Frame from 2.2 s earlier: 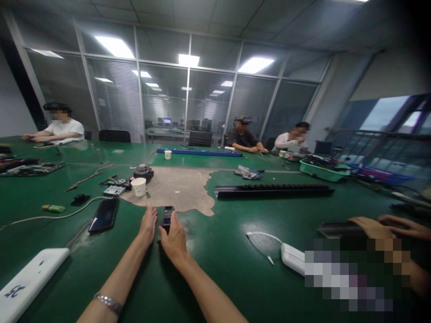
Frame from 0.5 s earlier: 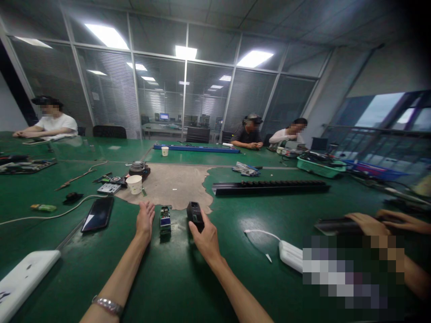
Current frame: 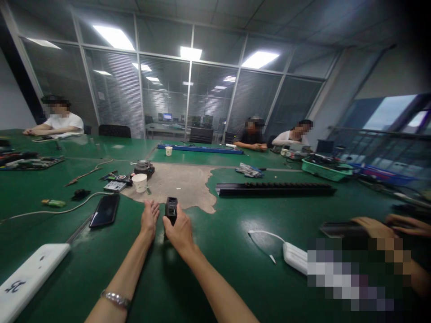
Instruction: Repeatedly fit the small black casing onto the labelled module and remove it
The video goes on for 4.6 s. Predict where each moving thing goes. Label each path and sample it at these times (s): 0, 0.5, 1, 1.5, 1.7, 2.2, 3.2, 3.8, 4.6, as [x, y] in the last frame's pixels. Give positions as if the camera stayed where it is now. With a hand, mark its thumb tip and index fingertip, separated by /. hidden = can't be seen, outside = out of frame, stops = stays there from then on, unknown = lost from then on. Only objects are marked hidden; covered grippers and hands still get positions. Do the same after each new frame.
small black casing: [172, 210] [170, 216] [171, 208] [199, 213] [199, 217] [199, 217] [170, 218] [172, 206] [199, 217]
right hand: [168, 217]/[176, 204] [164, 228]/[176, 208] [165, 219]/[180, 200] [196, 222]/[207, 206] [195, 226]/[205, 209] [196, 225]/[205, 210] [164, 228]/[175, 210] [169, 219]/[182, 201] [196, 227]/[207, 210]

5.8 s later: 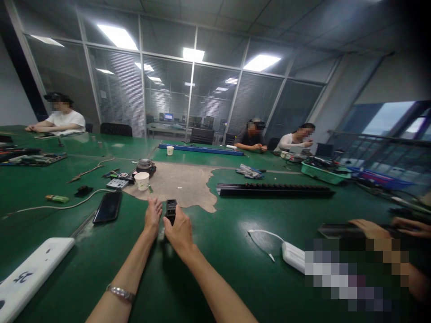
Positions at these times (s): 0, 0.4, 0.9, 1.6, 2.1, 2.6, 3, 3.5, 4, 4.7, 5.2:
small black casing: [171, 211] [171, 216] [175, 204] [203, 214] [198, 210] [174, 208] [172, 214] [172, 216] [195, 203] [203, 216] [188, 207]
right hand: [168, 218]/[175, 205] [166, 228]/[177, 208] [172, 214]/[184, 198] [202, 224]/[211, 208] [197, 218]/[204, 204] [170, 216]/[180, 202] [168, 223]/[177, 206] [167, 227]/[180, 207] [193, 212]/[204, 197] [200, 224]/[212, 209] [186, 215]/[193, 202]

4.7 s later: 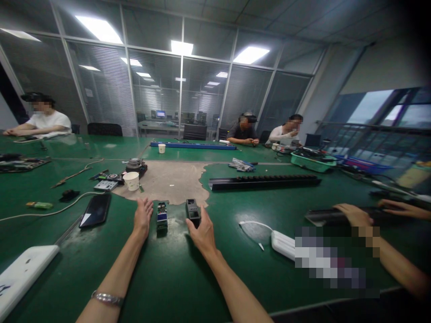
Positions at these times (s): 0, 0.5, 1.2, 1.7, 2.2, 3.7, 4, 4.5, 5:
small black casing: [193, 212] [176, 204] [160, 210] [161, 213] [163, 203] [165, 204] [161, 207] [160, 214] [164, 199]
right hand: [190, 220]/[201, 204] [174, 213]/[180, 198] [156, 220]/[166, 203] [155, 222]/[167, 203] [158, 211]/[172, 196] [162, 212]/[172, 197] [156, 214]/[168, 199] [154, 226]/[168, 206] [161, 209]/[175, 192]

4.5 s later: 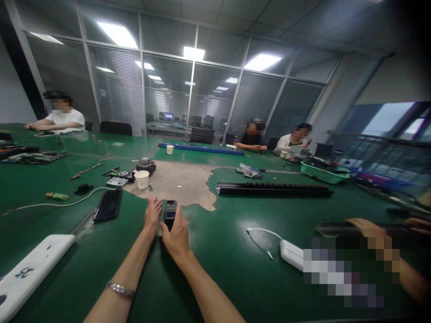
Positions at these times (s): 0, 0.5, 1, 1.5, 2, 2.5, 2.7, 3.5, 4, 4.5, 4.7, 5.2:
small black casing: [171, 214] [176, 199] [204, 211] [205, 213] [192, 204] [172, 208] [170, 212] [173, 204] [203, 211] [202, 212] [201, 211] [173, 206]
right hand: [165, 225]/[179, 206] [173, 208]/[187, 193] [204, 219]/[212, 204] [203, 221]/[214, 207] [191, 213]/[197, 200] [169, 214]/[178, 201] [167, 220]/[177, 205] [169, 212]/[181, 197] [201, 218]/[209, 204] [200, 221]/[210, 207] [200, 218]/[207, 205] [170, 212]/[177, 200]

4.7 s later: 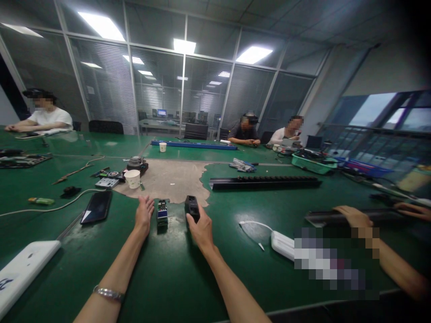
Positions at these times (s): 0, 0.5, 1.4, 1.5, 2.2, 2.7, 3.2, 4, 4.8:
small black casing: [192, 208] [162, 205] [161, 210] [161, 210] [193, 210] [193, 210] [168, 202] [160, 212] [194, 208]
right hand: [190, 215]/[197, 201] [159, 211]/[167, 198] [156, 220]/[164, 205] [156, 218]/[164, 203] [192, 217]/[198, 203] [193, 218]/[200, 204] [167, 208]/[171, 197] [154, 224]/[166, 206] [193, 214]/[198, 201]

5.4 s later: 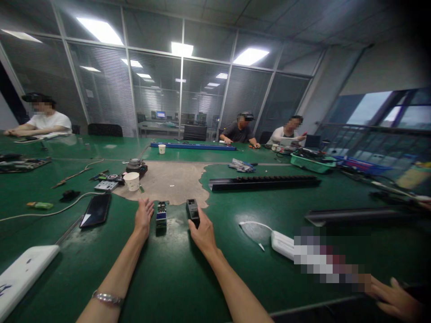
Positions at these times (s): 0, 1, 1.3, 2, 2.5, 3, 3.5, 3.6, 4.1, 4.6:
small black casing: [193, 212] [160, 212] [161, 212] [187, 201] [196, 209] [186, 203] [163, 205] [162, 205] [160, 213] [162, 201]
right hand: [192, 221]/[197, 206] [154, 222]/[165, 206] [154, 224]/[166, 207] [186, 208]/[193, 196] [193, 218]/[203, 204] [186, 210]/[192, 198] [159, 213]/[164, 205] [158, 213]/[164, 206] [154, 225]/[166, 206] [158, 211]/[170, 195]

